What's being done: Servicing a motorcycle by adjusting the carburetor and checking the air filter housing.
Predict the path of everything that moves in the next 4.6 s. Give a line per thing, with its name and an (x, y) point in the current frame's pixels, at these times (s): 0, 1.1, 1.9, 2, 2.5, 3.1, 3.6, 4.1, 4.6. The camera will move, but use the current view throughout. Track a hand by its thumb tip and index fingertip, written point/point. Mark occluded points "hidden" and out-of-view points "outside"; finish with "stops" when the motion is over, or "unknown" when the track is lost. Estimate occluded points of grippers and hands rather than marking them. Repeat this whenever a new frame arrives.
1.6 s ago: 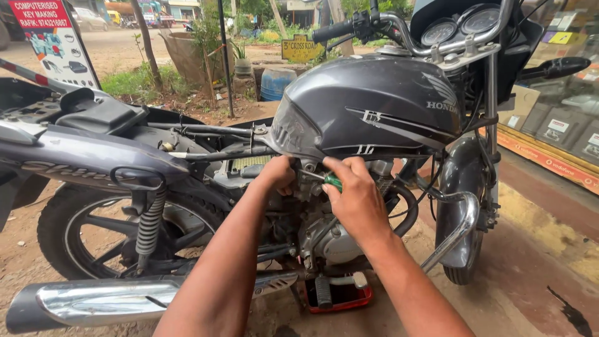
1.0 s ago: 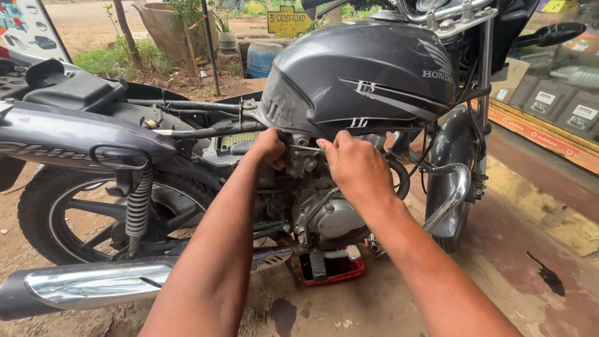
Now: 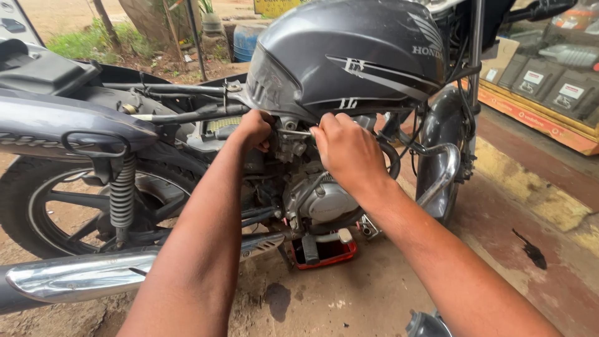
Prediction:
green-handled screwdriver: (304, 133) (373, 170) (359, 175) (353, 177) (313, 191) (320, 188) (330, 189) (319, 190) (343, 176)
left hand: (263, 129)/(275, 122) (264, 130)/(276, 119) (284, 130)/(285, 116) (284, 129)/(284, 117) (281, 131)/(275, 122) (281, 130)/(273, 122) (284, 130)/(275, 122) (284, 130)/(276, 121) (296, 134)/(289, 122)
right hand: (315, 131)/(332, 135) (406, 181)/(401, 186) (372, 191)/(368, 189) (366, 196)/(363, 193) (328, 212)/(324, 209) (335, 207)/(327, 206) (355, 204)/(342, 208) (339, 208)/(330, 204) (352, 187)/(333, 188)

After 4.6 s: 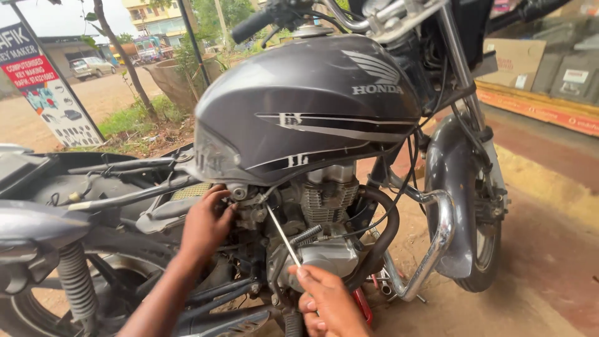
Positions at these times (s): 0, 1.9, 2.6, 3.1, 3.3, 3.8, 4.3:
green-handled screwdriver: (294, 256) (273, 253) (276, 256) (283, 262) (279, 258) (281, 261) (268, 256)
left hand: (236, 211)/(231, 198) (279, 244)/(290, 250) (282, 242)/(290, 246) (284, 247)/(292, 248) (285, 244)/(295, 246) (280, 238)/(292, 239) (273, 242)/(284, 244)
right hand: (302, 271)/(284, 272) (277, 289)/(287, 264) (278, 286)/(285, 271) (284, 290)/(297, 274) (282, 288)/(289, 273) (287, 279)/(278, 278) (271, 291)/(273, 274)

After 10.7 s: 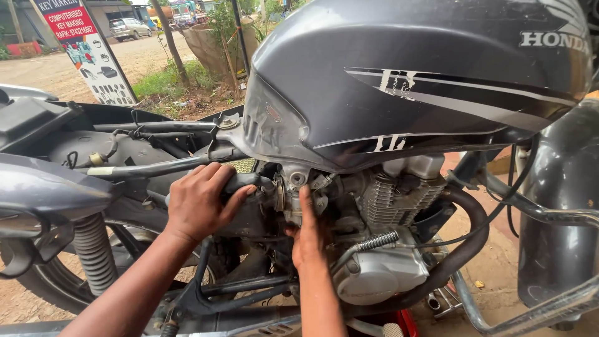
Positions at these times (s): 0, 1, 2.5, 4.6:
right hand: (308, 193)/(299, 192) (300, 194)/(299, 197) (301, 198)/(296, 195) (387, 282)/(382, 268)

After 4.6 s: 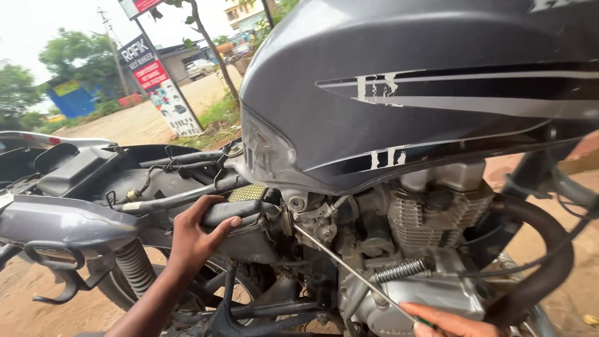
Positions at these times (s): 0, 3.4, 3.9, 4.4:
green-handled screwdriver: (376, 290) hidden hidden (383, 315)
left hand: (240, 221)/(225, 202) (227, 204)/(226, 211) (228, 205)/(226, 210) (222, 199)/(222, 207)

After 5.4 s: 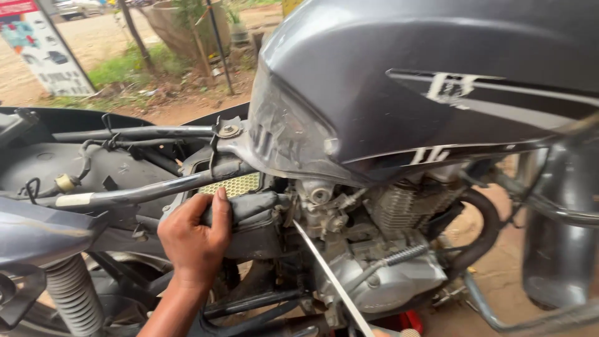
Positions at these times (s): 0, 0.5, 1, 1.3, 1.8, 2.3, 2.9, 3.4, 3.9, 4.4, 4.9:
green-handled screwdriver: hidden hidden (236, 297) (221, 311) (199, 283) (195, 272) (202, 256) (215, 286) (222, 306) (224, 323) (245, 298)
left hand: (221, 189)/(215, 201) (217, 189)/(211, 205) (222, 191)/(214, 203) (190, 269)/(170, 238) (182, 317)/(158, 318) (174, 302)/(153, 299) (180, 270)/(146, 276) (194, 321)/outside outside outside (229, 317)/outside

